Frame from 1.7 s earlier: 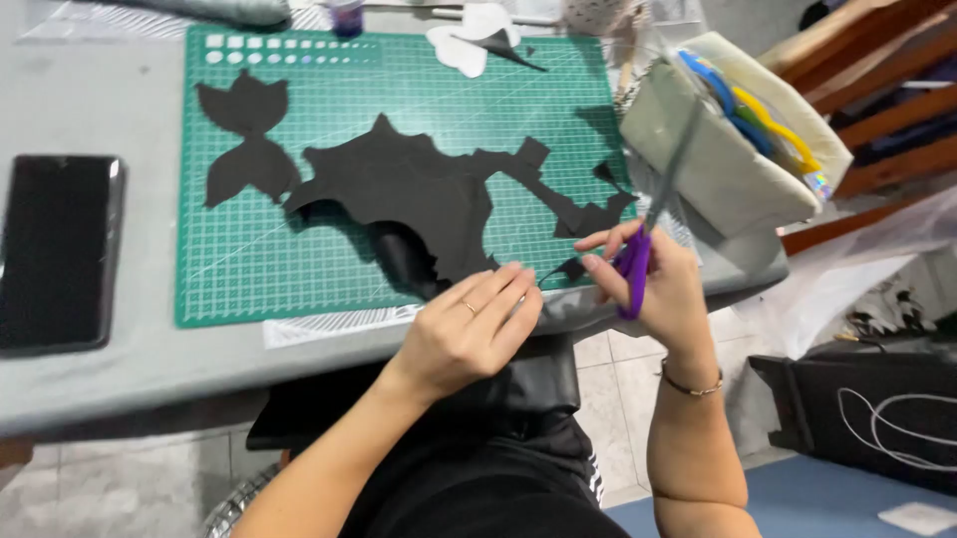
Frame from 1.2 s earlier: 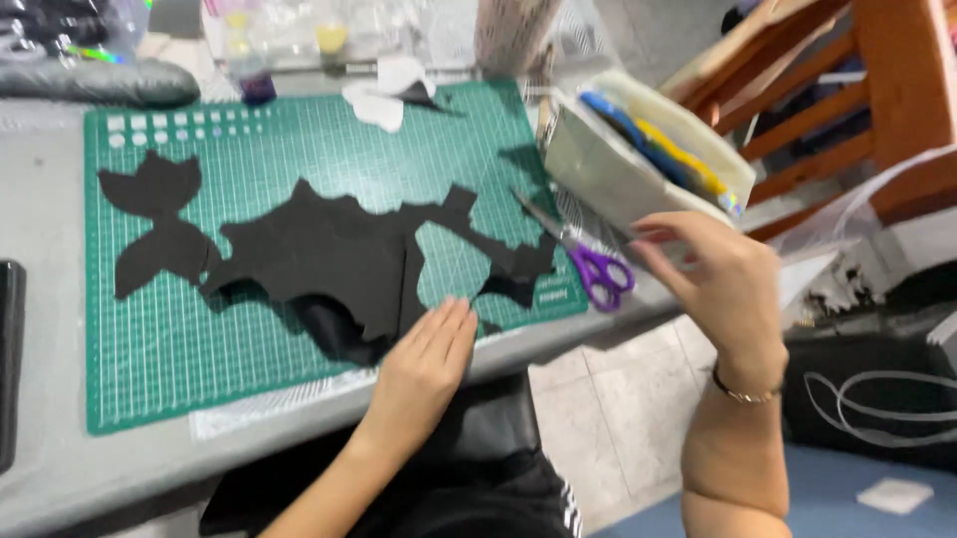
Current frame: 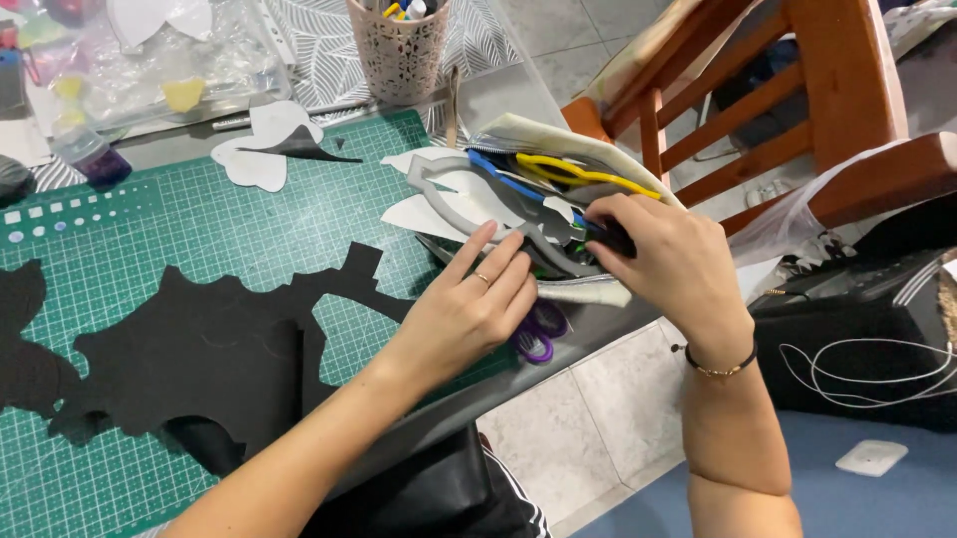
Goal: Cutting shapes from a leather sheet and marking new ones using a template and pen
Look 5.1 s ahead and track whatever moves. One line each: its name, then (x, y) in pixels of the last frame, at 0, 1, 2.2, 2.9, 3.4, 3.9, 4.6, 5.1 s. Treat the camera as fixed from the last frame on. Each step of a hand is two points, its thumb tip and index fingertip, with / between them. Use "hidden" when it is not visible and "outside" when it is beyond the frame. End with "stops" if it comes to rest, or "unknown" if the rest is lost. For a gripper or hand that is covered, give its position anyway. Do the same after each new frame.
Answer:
cream fabric pouch: (550, 209) (548, 208) (549, 193) (541, 226) stops
blue rectangular template: hidden hidden hidden (655, 217) (481, 334) (345, 420) (361, 433) (358, 431)
blue glasses-shaped template: (531, 188) (559, 148) (534, 165) stops
gray glasses-shaped template: (493, 217) (518, 200) (508, 193) (521, 188) hidden hidden hidden hidden
left hand: (530, 281)/(524, 278) (537, 273)/(530, 271) (543, 262)/(537, 265) (326, 475)/(322, 459) (334, 485)/(326, 457) (334, 453)/(311, 410) (360, 472)/(332, 412) (334, 472)/(293, 424)
right hand: (592, 242)/(594, 214) (625, 183)/(623, 183) (612, 199)/(614, 196) (701, 236)/(701, 224) (527, 329)/(521, 311) (369, 391)/(357, 380) (391, 436)/(374, 404) (387, 442)/(373, 398)

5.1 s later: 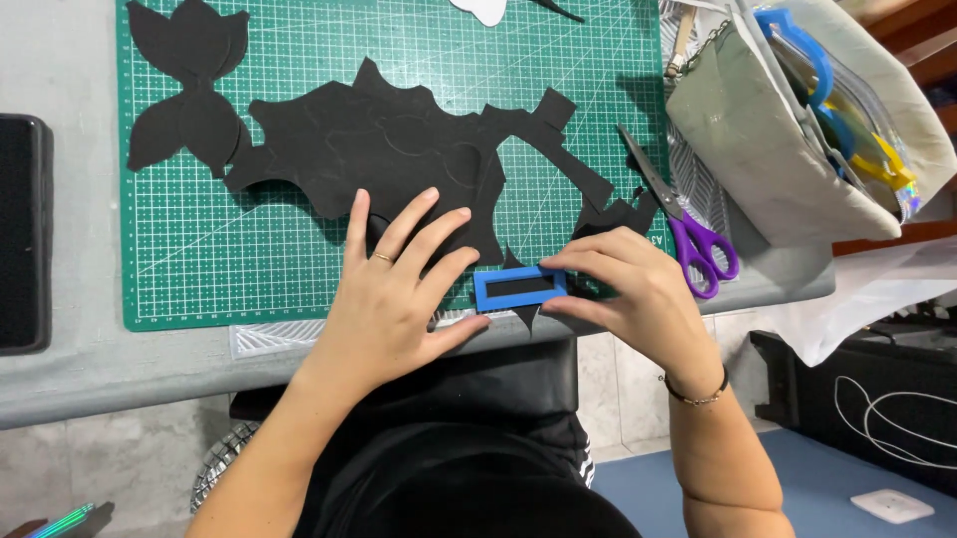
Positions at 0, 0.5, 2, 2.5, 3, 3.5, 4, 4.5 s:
left hand: (489, 316)/(471, 256) (525, 322)/(512, 273) (474, 334)/(460, 298) (523, 305)/(518, 270) stops
right hand: (545, 306)/(547, 259) (548, 312)/(547, 266) (539, 309)/(541, 265) (541, 310)/(545, 267) (802, 8)/(821, 5) (706, 193)/(711, 199) (695, 192)/(701, 181) outside

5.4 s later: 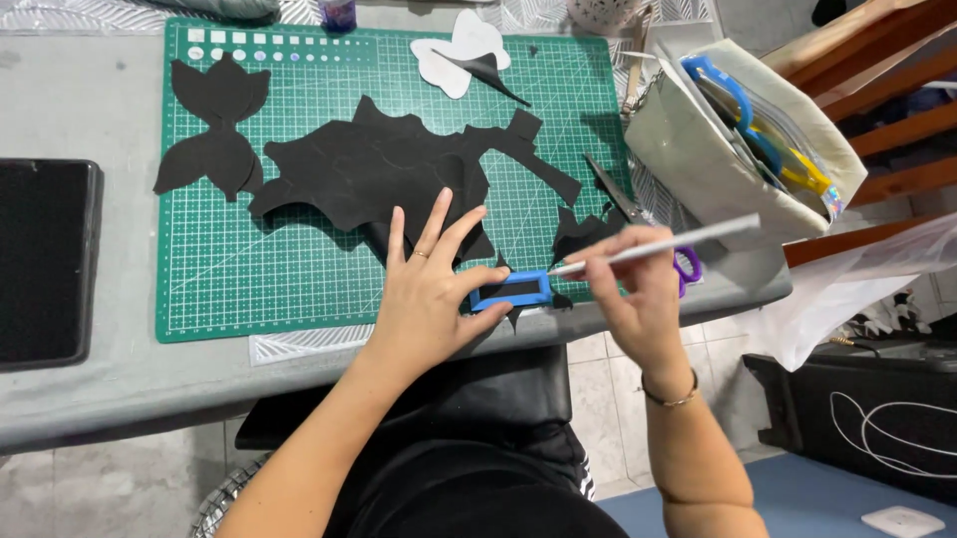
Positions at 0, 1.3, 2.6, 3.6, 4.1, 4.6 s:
blue rectangular template: (511, 291) (493, 293) (499, 291) (504, 294) (493, 112) (499, 194)
white pen: (655, 245) (561, 301) (591, 269) (613, 238) (565, 88) (502, 43)
left hand: (512, 303)/(504, 283) (507, 301)/(499, 285) (509, 304)/(498, 284) (510, 304)/(508, 278) (487, 133)/(471, 89) (490, 219)/(480, 182)
right hand: (593, 261)/(612, 253) (505, 300)/(518, 291) (537, 282)/(561, 282) (550, 264)/(566, 250) (588, 136)/(599, 128) (537, 66)/(542, 67)

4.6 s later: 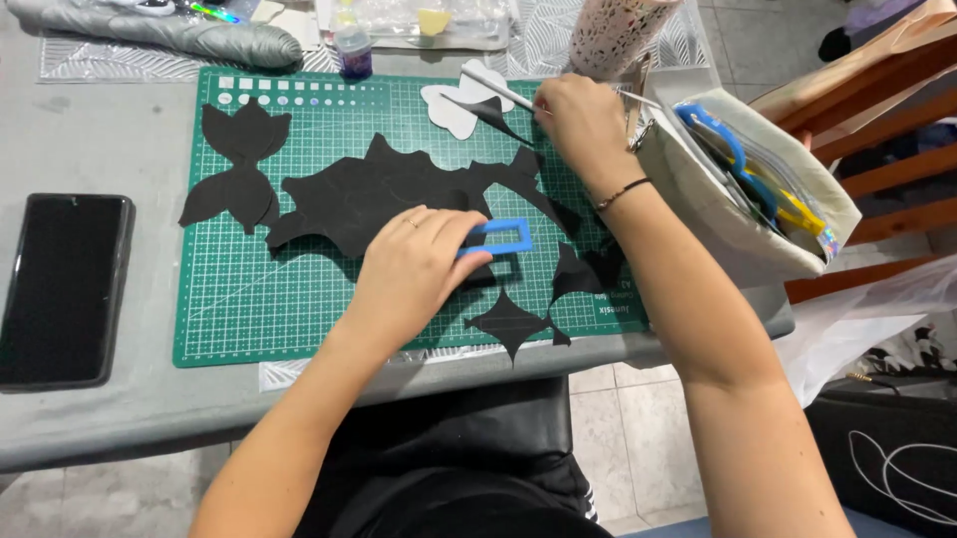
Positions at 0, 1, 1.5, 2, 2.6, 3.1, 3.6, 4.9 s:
purple-handled scissors: (630, 271) (630, 271) (630, 271) (630, 271) (630, 271) (630, 271) (630, 271) (585, 443)
blue rectangular template: (493, 238) (557, 100) (549, 94) (555, 81) (566, 94) stops
small star-shaped black leather piece: (508, 323) (508, 323) (508, 323) (508, 323) (508, 323) (508, 323) (518, 328) (569, 320)
left hand: (489, 257)/(480, 222) (476, 292)/(474, 263) (497, 335)/(499, 308) (486, 343)/(491, 322) (477, 343)/(481, 322) (480, 341)/(482, 316) (496, 315)/(507, 277) (563, 334)/(551, 345)
right hand: (539, 110)/(543, 112) (593, 110)/(578, 107) (582, 110)/(542, 103) (575, 100)/(544, 93) (534, 103)/(540, 95) (525, 103)/(534, 108) (651, 263)/(645, 256) (564, 500)/(561, 463)

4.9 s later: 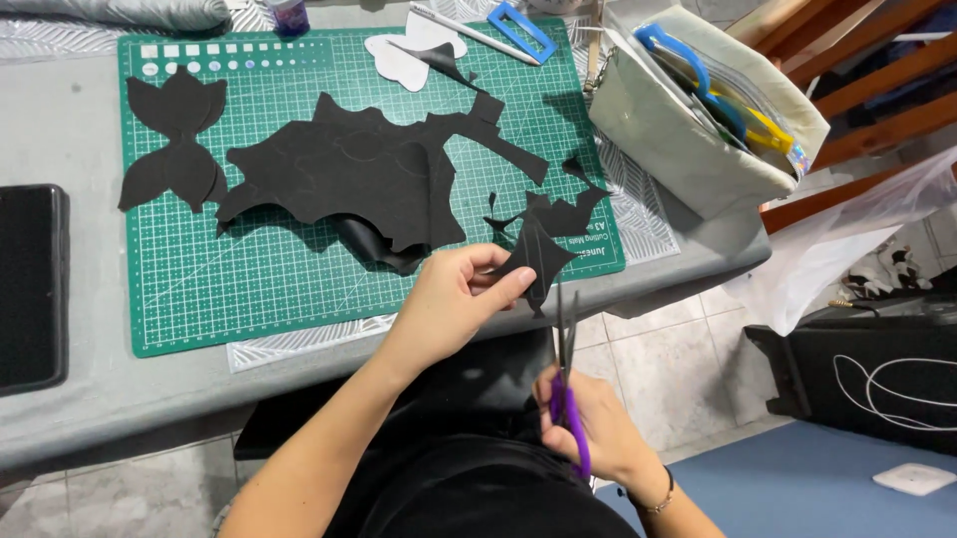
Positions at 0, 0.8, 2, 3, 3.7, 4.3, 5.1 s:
purple-handled scissors: (564, 381) (552, 361) (554, 366) (555, 369) (554, 365) (557, 359) (568, 346)
small star-shaped black leather piece: (537, 260) (546, 274) (545, 275) (547, 287) (544, 290) (550, 297) (525, 276)
left hand: (532, 275)/(522, 288) (542, 285)/(534, 298) (541, 291)/(535, 303) (541, 286)/(536, 293) (538, 269)/(536, 281) (548, 280)/(544, 290) (532, 270)/(532, 271)
right hand: (546, 438)/(546, 407) (530, 408)/(537, 389) (528, 409)/(545, 398) (530, 411)/(546, 400) (528, 405)/(547, 401) (528, 396)/(546, 393) (559, 405)/(570, 393)

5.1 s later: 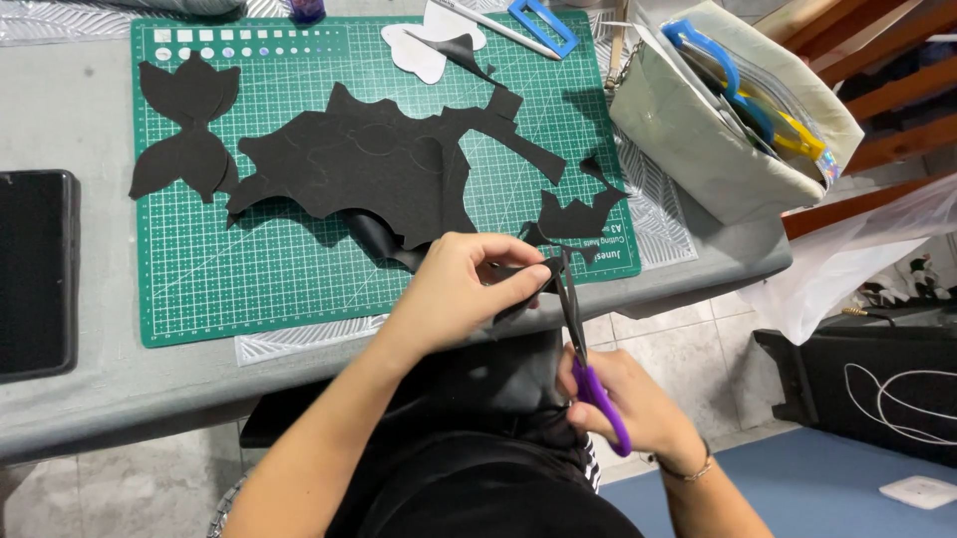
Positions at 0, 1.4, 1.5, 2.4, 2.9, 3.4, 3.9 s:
purple-handled scissors: (580, 356) (596, 338) (595, 335) (581, 275) (609, 245) (557, 341) (561, 339)
small star-shaped black leather piece: (538, 281) (532, 281) (533, 279) (518, 295) (535, 241) (528, 229) (545, 237)
left hand: (545, 275)/(546, 276) (539, 277)/(551, 277) (539, 276)/(550, 274) (531, 319)/(530, 243) (532, 278)/(530, 272) (529, 263)/(525, 271) (543, 276)/(539, 278)
right hand: (568, 414)/(578, 400) (578, 395)/(603, 382) (575, 390)/(602, 381) (546, 320)/(547, 315) (545, 276)/(550, 280) (539, 405)/(545, 381) (542, 394)/(551, 375)

